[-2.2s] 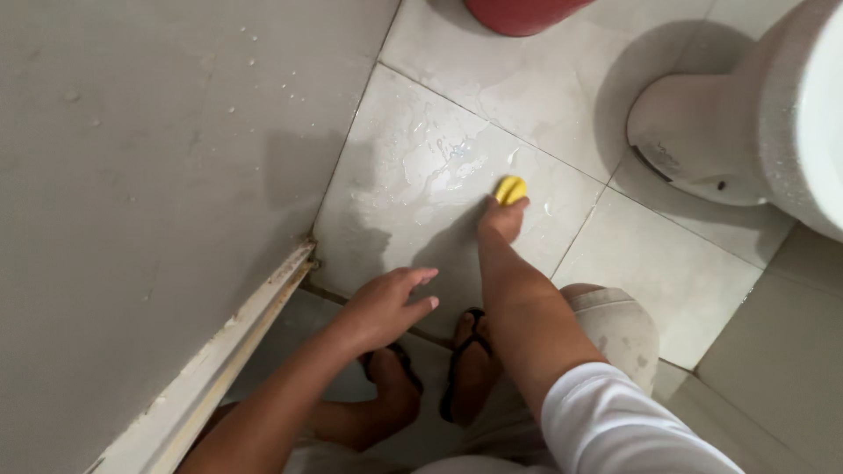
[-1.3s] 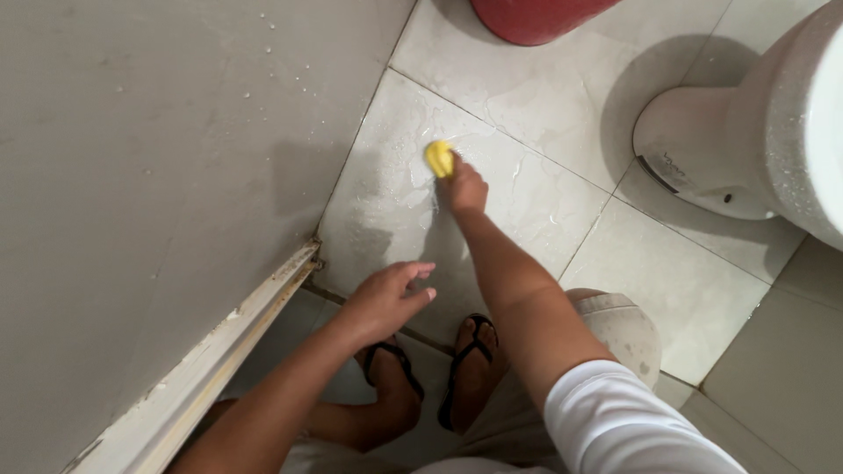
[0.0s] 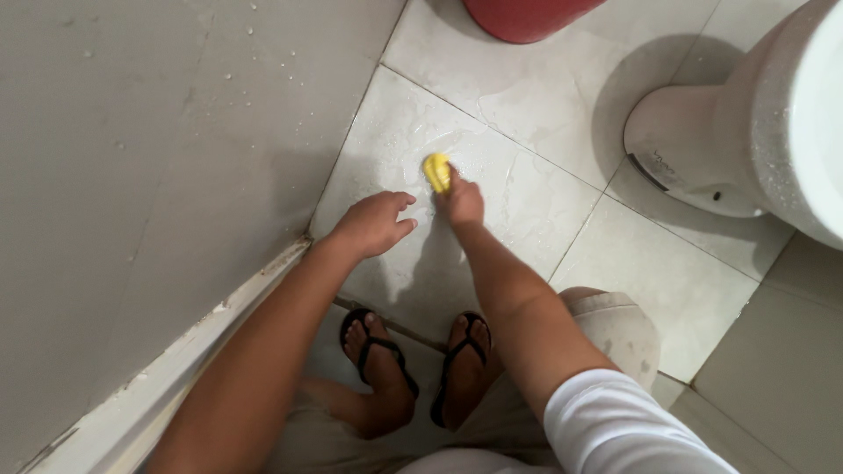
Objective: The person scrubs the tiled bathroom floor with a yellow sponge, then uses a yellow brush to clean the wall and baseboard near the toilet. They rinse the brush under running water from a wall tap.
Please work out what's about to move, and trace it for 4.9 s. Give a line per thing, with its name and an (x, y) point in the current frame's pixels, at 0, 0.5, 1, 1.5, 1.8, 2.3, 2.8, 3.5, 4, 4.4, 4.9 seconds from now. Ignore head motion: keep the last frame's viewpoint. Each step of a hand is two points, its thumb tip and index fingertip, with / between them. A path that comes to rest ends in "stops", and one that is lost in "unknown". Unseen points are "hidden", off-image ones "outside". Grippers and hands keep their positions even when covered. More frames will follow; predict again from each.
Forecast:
yellow scrub brush: (437, 172) (442, 153) (509, 150) (479, 172) (491, 172) (535, 173) (500, 149) (548, 173) (546, 157) (500, 194) (547, 203)
left hand: (414, 223)/(410, 200) (406, 224)/(401, 201) (418, 245)/(416, 222) (450, 242)/(449, 221) (448, 232)/(445, 213) (463, 257)/(462, 239) (458, 250)/(457, 234) (481, 255)/(479, 238) (479, 261)/(478, 243) (484, 261)/(482, 244) (499, 267)/(496, 249)
right hand: (439, 195)/(450, 162) (443, 176)/(456, 143) (518, 162)/(514, 128) (482, 195)/(492, 164) (493, 194)/(506, 165) (524, 193)/(545, 166) (502, 174)/(515, 141) (536, 193)/(562, 165) (535, 178)/(558, 148) (504, 219)/(511, 187) (544, 228)/(565, 198)

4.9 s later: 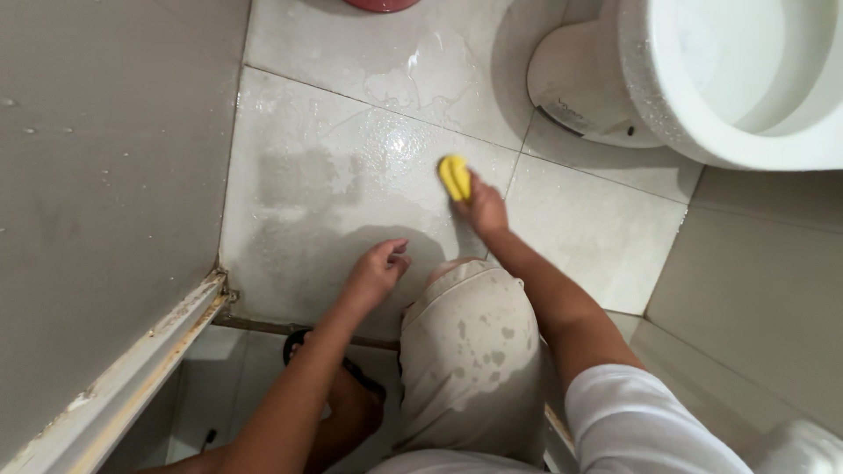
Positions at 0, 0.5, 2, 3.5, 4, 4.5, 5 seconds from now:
yellow scrub brush: (456, 179) (498, 161) (490, 177) (502, 200) (424, 179) (402, 130) (328, 183)
left hand: (408, 260)/(404, 241) (415, 264)/(412, 247) (405, 260)/(401, 243) (392, 261)/(389, 245) (379, 259)/(376, 244) (364, 260)/(360, 245) (358, 254)/(353, 239)
right hand: (459, 205)/(471, 169) (486, 182)/(515, 161) (480, 198)/(504, 171) (490, 216)/(512, 195) (431, 201)/(434, 167) (408, 154)/(417, 120) (348, 195)/(328, 164)

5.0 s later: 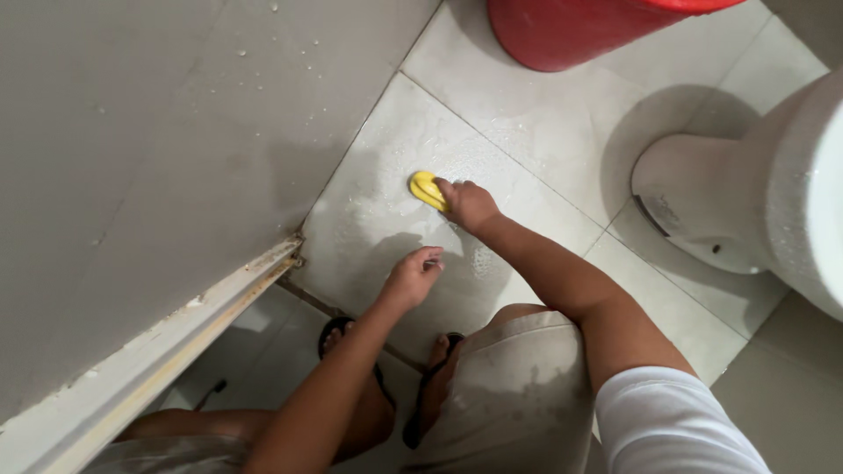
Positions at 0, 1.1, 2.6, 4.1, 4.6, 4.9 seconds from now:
yellow scrub brush: (431, 192) (467, 120) (383, 133) (367, 193) (359, 185) (373, 172)
left hand: (439, 265)/(438, 251) (429, 253)/(427, 240) (408, 245)/(420, 244) (388, 239)/(384, 230) (386, 322)/(382, 296) (379, 313)/(374, 288)
right hand: (443, 210)/(438, 177) (471, 146)/(485, 106) (373, 160)/(399, 125) (384, 210)/(373, 172) (367, 212)/(368, 170) (384, 196)/(383, 158)

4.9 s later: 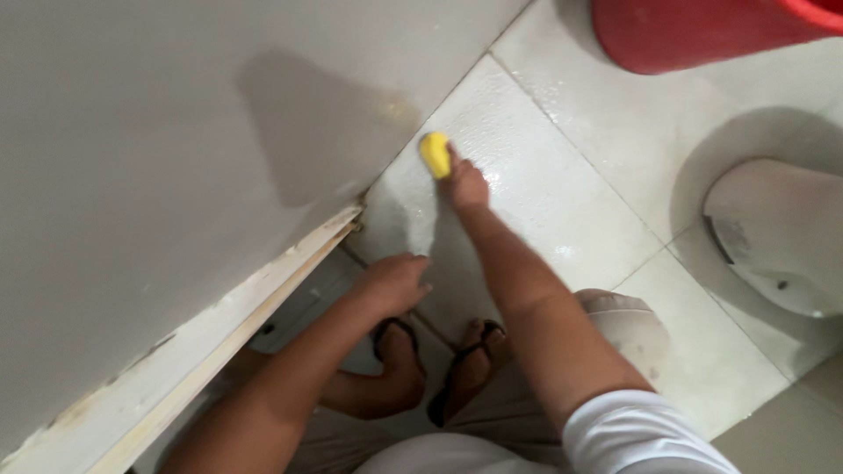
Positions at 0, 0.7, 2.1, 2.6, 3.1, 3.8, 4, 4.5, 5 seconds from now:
yellow scrub brush: (437, 155) (417, 172) hidden hidden (453, 181) (486, 158) (432, 192) (511, 162) (572, 133)
left hand: (427, 288)/(425, 264) (420, 312)/(414, 297) (399, 213)/(404, 199) (414, 215)/(415, 199) (419, 219)/(417, 202) (434, 228)/(432, 209) (435, 231)/(432, 211) (451, 222)/(451, 204) (458, 227)/(456, 211)
right hand: (443, 180)/(449, 143) (423, 197)/(427, 160) (393, 255)/(398, 247) (399, 236)/(403, 230) (457, 207)/(467, 172) (476, 184)/(502, 152) (439, 215)/(444, 179) (501, 185)/(530, 160) (553, 150)/(588, 133)

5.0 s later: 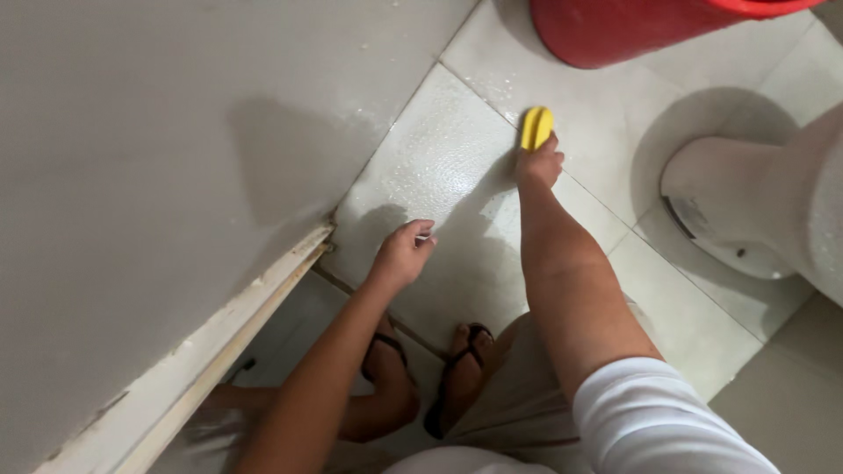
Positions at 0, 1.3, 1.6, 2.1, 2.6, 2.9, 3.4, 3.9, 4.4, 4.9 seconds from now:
yellow scrub brush: (536, 130) (455, 205) (441, 250) (456, 273) (467, 358) (467, 359) (465, 370) (472, 347) (509, 292) (486, 256)
left hand: (435, 240)/(430, 223) (420, 289)/(421, 246) (432, 261)/(434, 223) (443, 288)/(442, 263) (447, 376)/(443, 352) (437, 420)/(439, 390) (454, 414)/(456, 385) (438, 401)/(444, 371) (426, 378)/(434, 354) (417, 369)/(425, 348)
right hand: (519, 149)/(551, 129) (443, 227)/(470, 213) (428, 272)/(464, 251) (446, 284)/(475, 269) (459, 367)/(486, 343) (463, 383)/(485, 358) (464, 379)/(482, 359) (485, 368)/(481, 342) (494, 310)/(519, 287) (485, 276)/(500, 249)

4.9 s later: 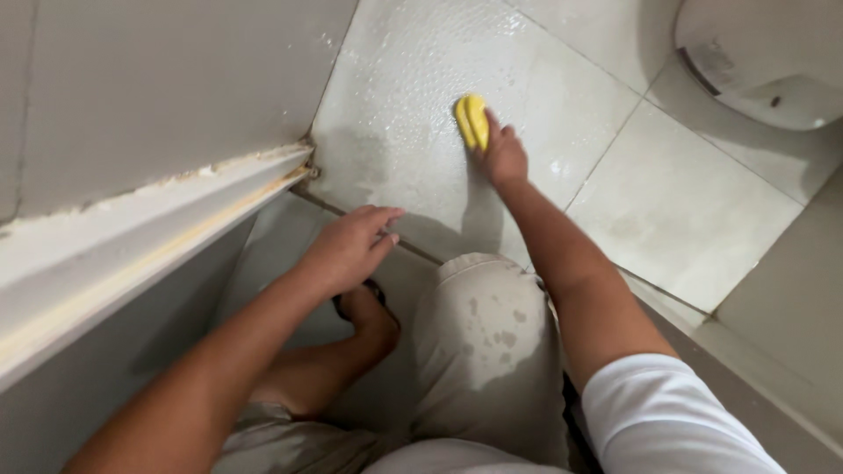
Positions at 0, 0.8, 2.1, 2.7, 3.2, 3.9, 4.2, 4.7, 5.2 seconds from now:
yellow scrub brush: (473, 122) (408, 199) (350, 175) (433, 228) (411, 180) (439, 200) (518, 235) (495, 233) (477, 254)
left hand: (392, 239)/(399, 215) (361, 244)/(366, 219) (306, 244)/(309, 217) (302, 232)/(312, 207) (398, 228)/(400, 194) (498, 229)/(507, 204) (499, 240)/(505, 220) (500, 231)/(506, 209) (510, 236)/(512, 213)
right hand: (476, 148)/(489, 110) (429, 217)/(408, 183) (374, 197)/(349, 165) (451, 245)/(440, 221) (419, 203)/(422, 173) (455, 232)/(462, 216) (505, 248)/(534, 229) (489, 252)/(510, 229) (480, 274)/(492, 244)

